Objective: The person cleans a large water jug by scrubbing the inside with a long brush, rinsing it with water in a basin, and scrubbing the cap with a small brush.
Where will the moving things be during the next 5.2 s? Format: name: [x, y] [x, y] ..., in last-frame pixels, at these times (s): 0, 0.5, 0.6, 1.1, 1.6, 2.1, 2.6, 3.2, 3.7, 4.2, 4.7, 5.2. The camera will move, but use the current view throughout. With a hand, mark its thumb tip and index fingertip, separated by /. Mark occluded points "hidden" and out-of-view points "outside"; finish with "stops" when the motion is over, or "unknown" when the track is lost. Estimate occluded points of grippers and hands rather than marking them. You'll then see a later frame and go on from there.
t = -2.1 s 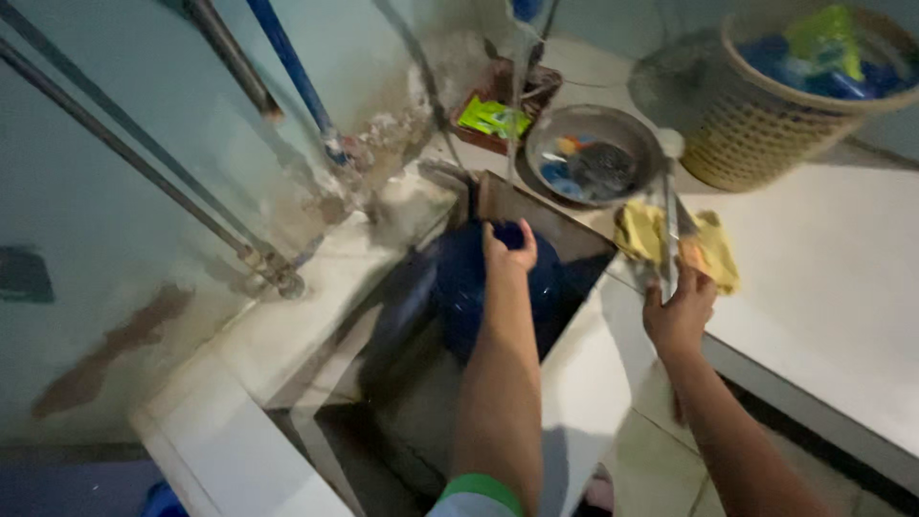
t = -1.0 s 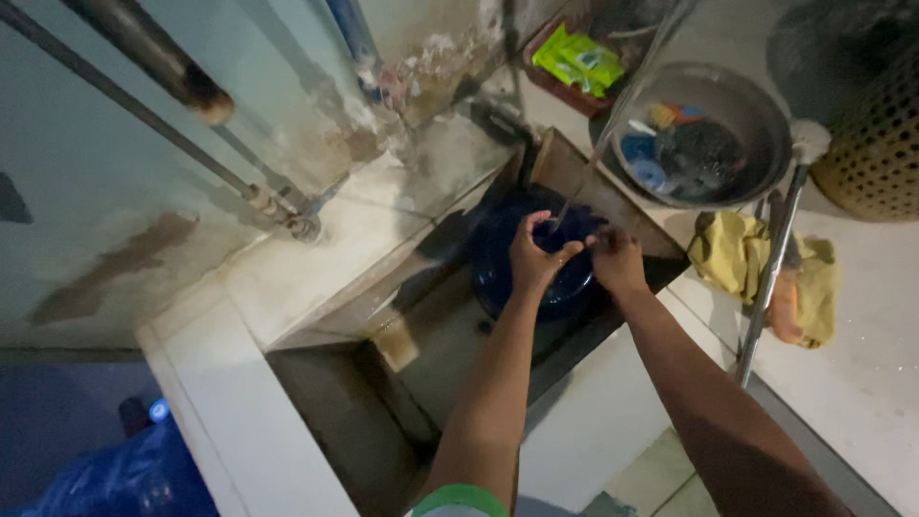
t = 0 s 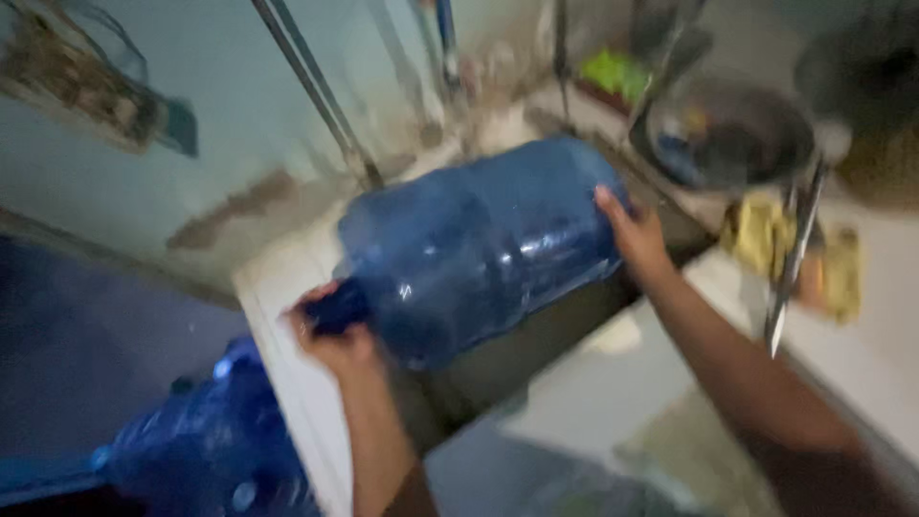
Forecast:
large blue water jug: [477, 251] [525, 255] [526, 243] [528, 193] [508, 185] [508, 183] [528, 241] [576, 266] stops
left hand: [273, 324]/[306, 304] [356, 313]/[381, 296] [383, 316]/[404, 301] [484, 257]/[482, 244] [489, 256]/[486, 235] [458, 273]/[464, 262] [433, 253]/[428, 244] [619, 223]/[605, 206] [575, 208]/[590, 231] [575, 203]/[588, 227] stops
right hand: [608, 191]/[613, 174] [626, 185]/[650, 182] [617, 190]/[646, 178] [488, 246]/[525, 155] [430, 272]/[447, 172] [415, 287]/[428, 189] [626, 222]/[637, 225] [621, 255]/[633, 245] [590, 286]/[612, 253] [591, 293]/[611, 250] stops

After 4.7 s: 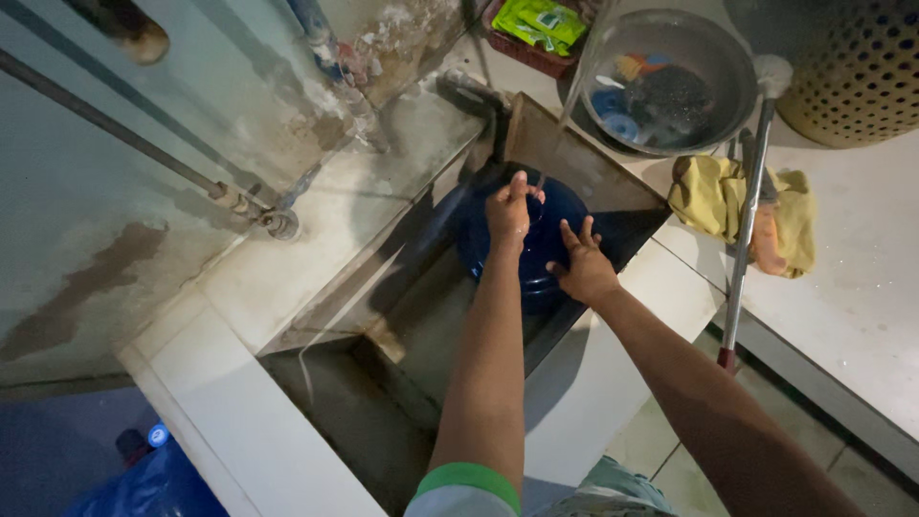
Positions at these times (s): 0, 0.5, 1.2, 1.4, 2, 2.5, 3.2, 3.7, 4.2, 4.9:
large blue water jug: [526, 238] [525, 237] [526, 238] [525, 239] [525, 241] [505, 246] [425, 259] [467, 267] [469, 240] [450, 182]
left hand: [524, 172]/[539, 194] [524, 171]/[541, 194] [527, 172]/[541, 198] [527, 173]/[540, 196] [525, 174]/[541, 198] [502, 216]/[482, 215] [172, 384]/[210, 355] [254, 370]/[274, 341] [329, 367]/[363, 314] [423, 245]/[449, 220]
right hand: [550, 269]/[564, 219] [550, 269]/[565, 219] [550, 269]/[565, 220] [549, 269]/[565, 220] [549, 270]/[565, 221] [560, 269]/[570, 221] [590, 167]/[600, 172] [610, 184]/[618, 190] [588, 170]/[613, 151] [401, 303]/[399, 225]

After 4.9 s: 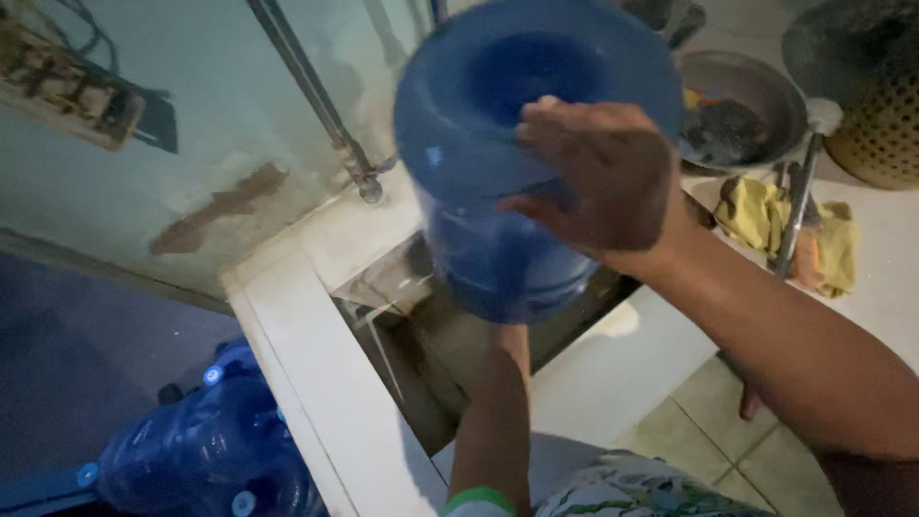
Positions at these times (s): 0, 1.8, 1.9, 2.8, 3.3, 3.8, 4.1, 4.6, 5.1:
large blue water jug: [528, 165] [580, 207] [566, 213] [567, 230] [595, 227] [579, 222] [577, 215] [570, 214] [566, 244]
left hand: [483, 234]/[507, 217] [495, 249]/[494, 268] [495, 256]/[492, 275] [511, 264]/[505, 267] [530, 278]/[523, 295] [574, 220]/[545, 261] [594, 213]/[547, 248] [589, 215]/[543, 248] [554, 244]/[530, 277]

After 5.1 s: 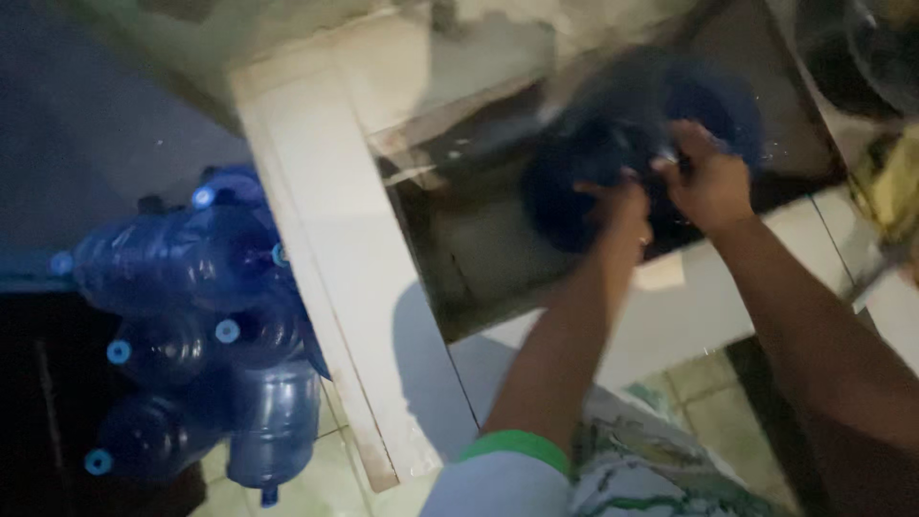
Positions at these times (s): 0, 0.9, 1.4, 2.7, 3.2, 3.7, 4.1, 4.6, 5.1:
large blue water jug: [639, 158] [614, 173] [618, 176] [628, 187] [605, 187] [624, 181] stops
left hand: [621, 154]/[573, 186] [576, 155]/[523, 151] [583, 141]/[522, 143] [583, 177]/[544, 143] [567, 166]/[525, 143] [584, 170]/[541, 138] [589, 174]/[561, 130] [586, 168]/[591, 138] [596, 143]/[587, 109]
right hand: [660, 157]/[678, 125] [615, 247]/[602, 198] [602, 250]/[603, 188] [610, 269]/[606, 179] [597, 282]/[637, 183] [615, 260]/[652, 176] [608, 247]/[627, 177] [603, 251]/[605, 194] [594, 182]/[595, 131]

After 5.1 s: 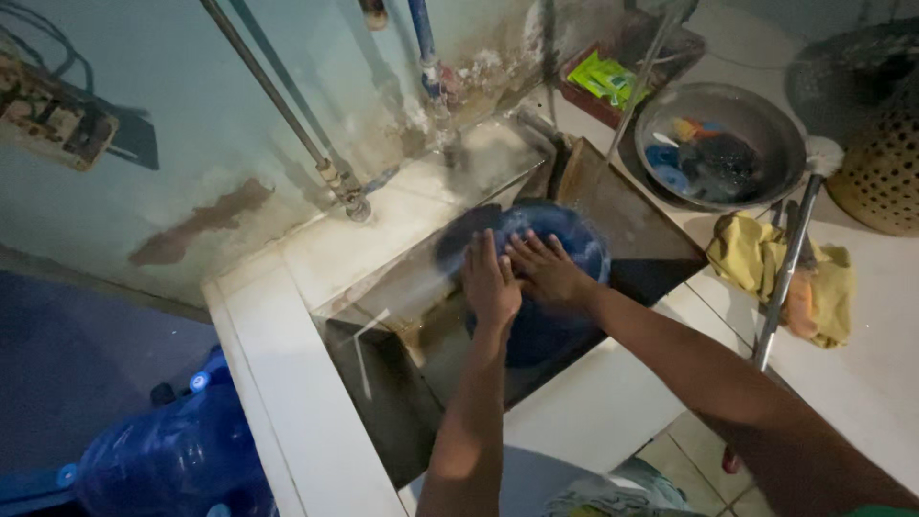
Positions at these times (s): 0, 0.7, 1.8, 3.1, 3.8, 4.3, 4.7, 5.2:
large blue water jug: [538, 280] [553, 267] [545, 271] [533, 264] [540, 277] [549, 282] stops
left hand: [507, 254]/[493, 232] [522, 239]/[501, 210] [522, 240]/[504, 211] [504, 244]/[489, 228] [525, 246]/[516, 228] [522, 242]/[519, 224] [525, 246]/[525, 227] [529, 244]/[517, 226]
right hand: [523, 282]/[514, 244] [539, 266]/[539, 227] [547, 276]/[566, 222] [534, 282]/[522, 251] [544, 303]/[536, 252] [547, 312]/[544, 253] [548, 317]/[546, 257] [558, 329]/[543, 265]

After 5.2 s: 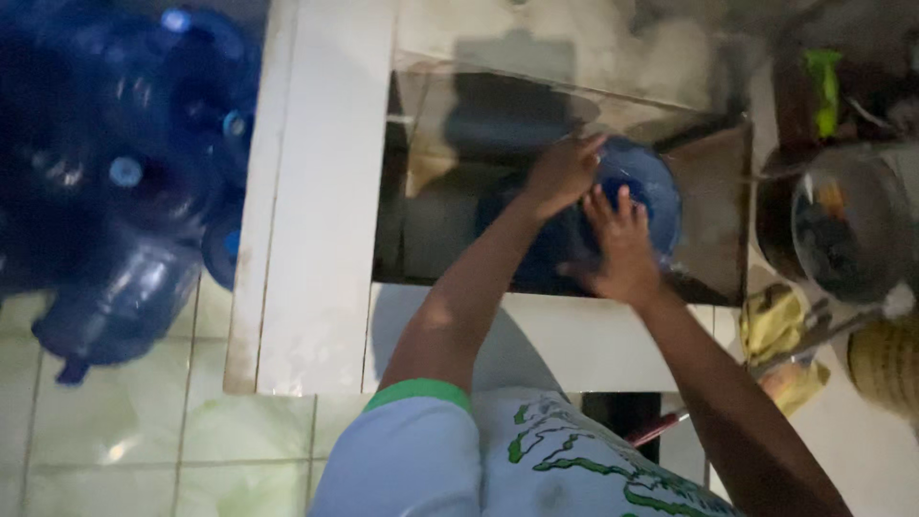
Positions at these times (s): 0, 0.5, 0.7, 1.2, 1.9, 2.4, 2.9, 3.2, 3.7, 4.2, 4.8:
large blue water jug: [589, 213] [599, 209] [581, 178] [587, 179] [627, 126] [680, 117] [740, 141] [768, 178] outside outside outside
left hand: [601, 161]/[605, 135] [603, 160]/[603, 133] [586, 151]/[575, 112] [563, 155]/[540, 122] [468, 18]/[484, 35] outside outside [543, 34]/outside outside/[906, 390] outside outside
right hand: [568, 256]/[606, 190] [607, 191]/[635, 168] [596, 214]/[622, 182] [628, 200]/[675, 194] [856, 154]/[746, 114] outside/[804, 119] [864, 190]/[841, 148] outside/[888, 233] outside outside outside

